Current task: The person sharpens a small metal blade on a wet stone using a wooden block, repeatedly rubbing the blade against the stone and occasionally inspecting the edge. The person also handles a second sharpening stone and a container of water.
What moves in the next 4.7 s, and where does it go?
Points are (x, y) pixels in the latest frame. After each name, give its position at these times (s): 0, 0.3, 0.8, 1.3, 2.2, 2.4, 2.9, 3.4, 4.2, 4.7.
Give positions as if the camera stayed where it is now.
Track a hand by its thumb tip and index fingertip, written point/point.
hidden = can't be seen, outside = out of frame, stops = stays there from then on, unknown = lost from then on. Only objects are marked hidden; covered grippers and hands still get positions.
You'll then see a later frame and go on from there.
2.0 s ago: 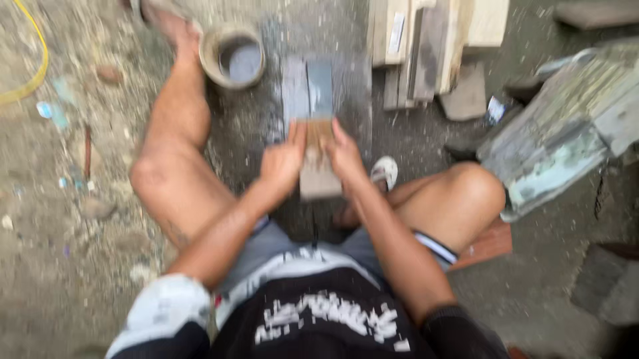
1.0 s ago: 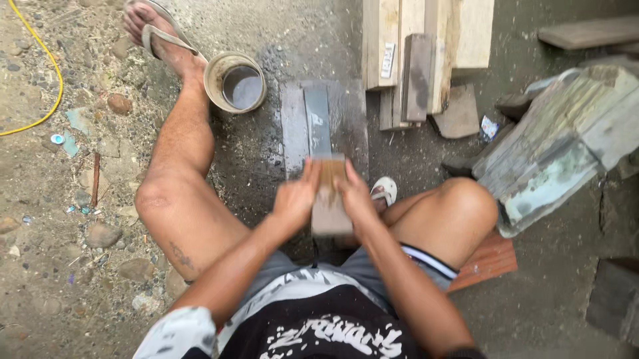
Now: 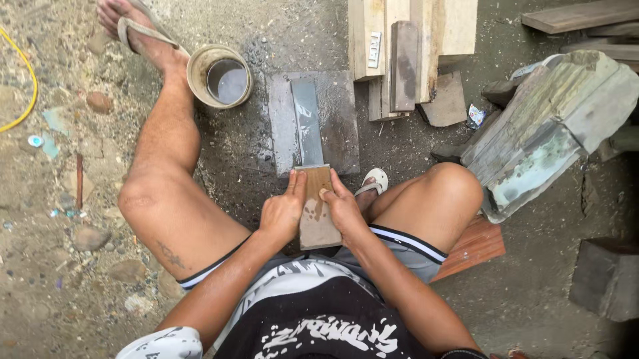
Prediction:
wooden block with metal blade: (318, 206) (323, 193) (321, 182) (337, 168) (301, 161) (258, 96) (199, 69) (248, 67) (379, 124) (390, 91)
left hand: (287, 190)/(295, 157) (299, 178)/(305, 149) (297, 174)/(302, 139) (287, 180)/(277, 144) (269, 142)/(273, 142) (260, 146)/(262, 159) (290, 162)/(281, 160) (281, 157)/(279, 156) (266, 118)/(304, 127) (333, 128)/(351, 85)
right hand: (314, 168)/(324, 142) (327, 168)/(337, 148) (323, 159)/(334, 138) (345, 166)/(362, 118) (317, 172)/(322, 129) (271, 104)/(267, 74) (202, 64)/(202, 59) (263, 59)/(254, 40) (427, 129)/(417, 97) (399, 69)/(392, 85)

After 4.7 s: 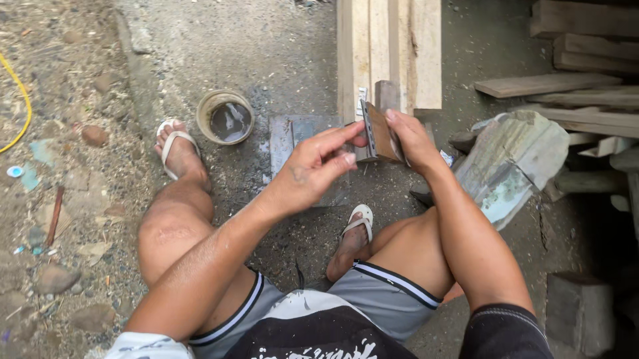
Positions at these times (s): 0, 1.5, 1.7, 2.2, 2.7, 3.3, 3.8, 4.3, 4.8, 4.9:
wooden block with metal blade: (380, 133) (389, 152) (386, 149) (382, 143) (384, 145) (375, 136) (375, 134) (366, 149) (368, 163) (366, 166)
left hand: (347, 155)/(359, 123) (382, 192)/(392, 148) (380, 189)/(389, 146) (378, 185)/(384, 135) (379, 186)/(387, 134) (371, 172)/(376, 114) (370, 169)/(396, 124) (367, 169)/(411, 141) (356, 162)/(362, 107) (358, 168)/(359, 106)
right hand: (388, 115)/(382, 128) (369, 131)/(369, 150) (366, 132)/(366, 152) (371, 128)/(360, 154) (367, 131)/(356, 157) (346, 147)/(343, 154) (367, 107)/(351, 142) (349, 130)/(343, 151) (348, 141)/(346, 157) (347, 144)/(342, 159)

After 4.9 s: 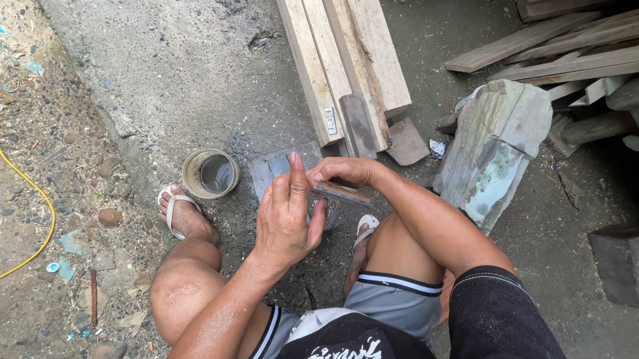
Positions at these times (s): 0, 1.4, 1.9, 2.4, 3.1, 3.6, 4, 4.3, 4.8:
wooden block with metal blade: (341, 191) (342, 196) (333, 186) (327, 178) (325, 186) (355, 143) (375, 138) stops
gray rectangular sharpening stone: (280, 167) (280, 167) (280, 167) (280, 167) (280, 167) (280, 167) (287, 203) (284, 203) (294, 199)
left hand: (320, 204)/(293, 156) (330, 220)/(309, 169) (303, 205)/(303, 162) (296, 192)/(296, 183) (287, 202)/(291, 190) (291, 188)/(278, 192) (312, 189)/(287, 191) (294, 194)/(279, 199) (289, 195)/(288, 198)
right hand: (316, 177)/(318, 190) (320, 181)/(318, 189) (318, 164)/(313, 174) (329, 150)/(346, 142) (326, 162)/(345, 147) (369, 135)/(393, 133) (394, 135)/(416, 126) (398, 133)/(420, 126) (395, 134)/(416, 131)

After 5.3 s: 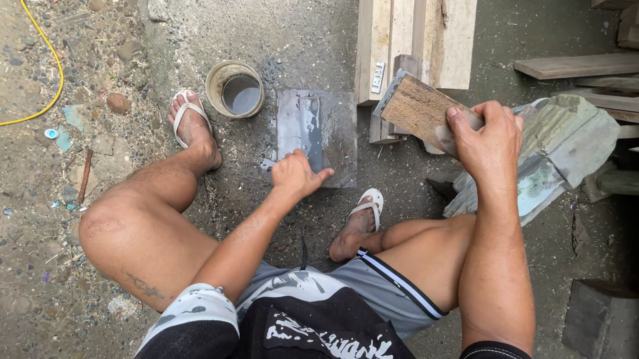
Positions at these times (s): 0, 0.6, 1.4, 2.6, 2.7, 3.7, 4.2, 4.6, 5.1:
wooden block with metal blade: (426, 113) (415, 122) (351, 232) (327, 219) (326, 214) (311, 205) (306, 192) (304, 201) (307, 176)
gray rectangular sharpening stone: (312, 135) (305, 118) stops
left hand: (326, 170)/(297, 160) (300, 136)/(283, 139) (255, 74)/(257, 84) (298, 98)/(299, 66) (284, 100)/(287, 68) (290, 199)/(305, 169) (286, 185)/(299, 156) (283, 195)/(296, 163) (285, 178)/(299, 147)
right hand: (451, 113)/(473, 119) (437, 121)/(458, 124) (369, 241)/(364, 246) (342, 225)/(340, 230) (340, 220)/(337, 224) (315, 193)/(328, 173) (307, 172)/(322, 151) (308, 181)/(320, 161) (311, 166)/(323, 146)

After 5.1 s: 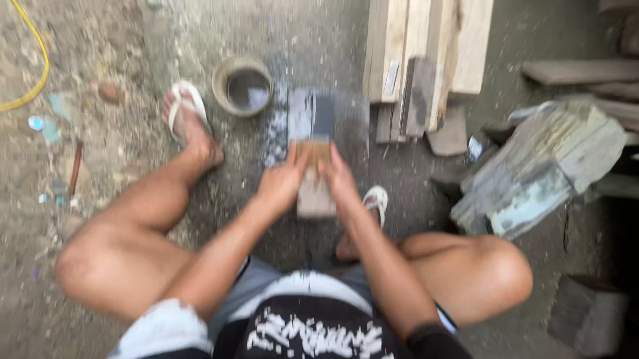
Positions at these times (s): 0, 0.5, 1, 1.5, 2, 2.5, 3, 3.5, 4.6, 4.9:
wooden block with metal blade: (316, 177) (313, 152) (318, 170) (323, 202) (329, 195) (333, 160) (331, 177) (332, 206) (330, 150) (330, 175)
left hand: (293, 179)/(308, 148) (294, 171)/(307, 140) (298, 177)/(309, 150) (299, 188)/(313, 156) (308, 186)/(324, 157) (313, 176)/(331, 143) (314, 179)/(328, 150) (312, 195)/(326, 158) (313, 164)/(328, 132) (311, 180)/(327, 145)
right hand: (320, 168)/(331, 147) (320, 161)/(331, 141) (325, 172)/(336, 150) (328, 174)/(340, 155) (337, 179)/(348, 156) (341, 169)/(351, 150) (339, 170)/(350, 151) (341, 181)/(351, 163) (338, 159)/(349, 140) (337, 168)/(349, 148)

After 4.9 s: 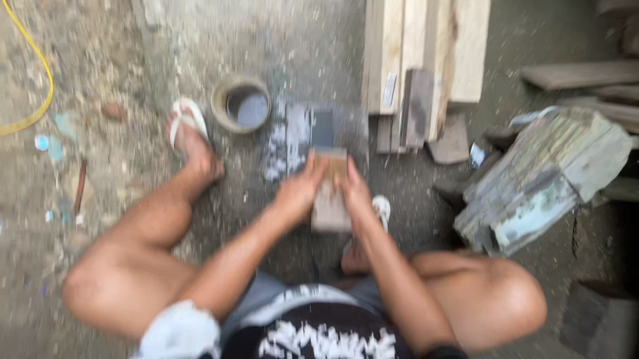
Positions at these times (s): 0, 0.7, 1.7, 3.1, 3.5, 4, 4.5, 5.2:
wooden block with metal blade: (330, 189) (334, 206) (315, 190) (320, 168) (328, 165) (331, 190) (318, 219) (314, 165)
left hand: (312, 194)/(327, 160) (313, 199)/(325, 166) (292, 194)/(304, 163) (302, 175)/(314, 147) (309, 179)/(322, 149) (311, 187)/(325, 157) (295, 202)/(309, 171) (294, 179)/(307, 150)
right hand: (338, 183)/(350, 161) (340, 190)/(349, 169) (320, 182)/(332, 159) (329, 169)/(339, 148) (337, 176)/(348, 157) (338, 181)/(350, 161) (323, 190)/(334, 167) (321, 171)/(332, 149)

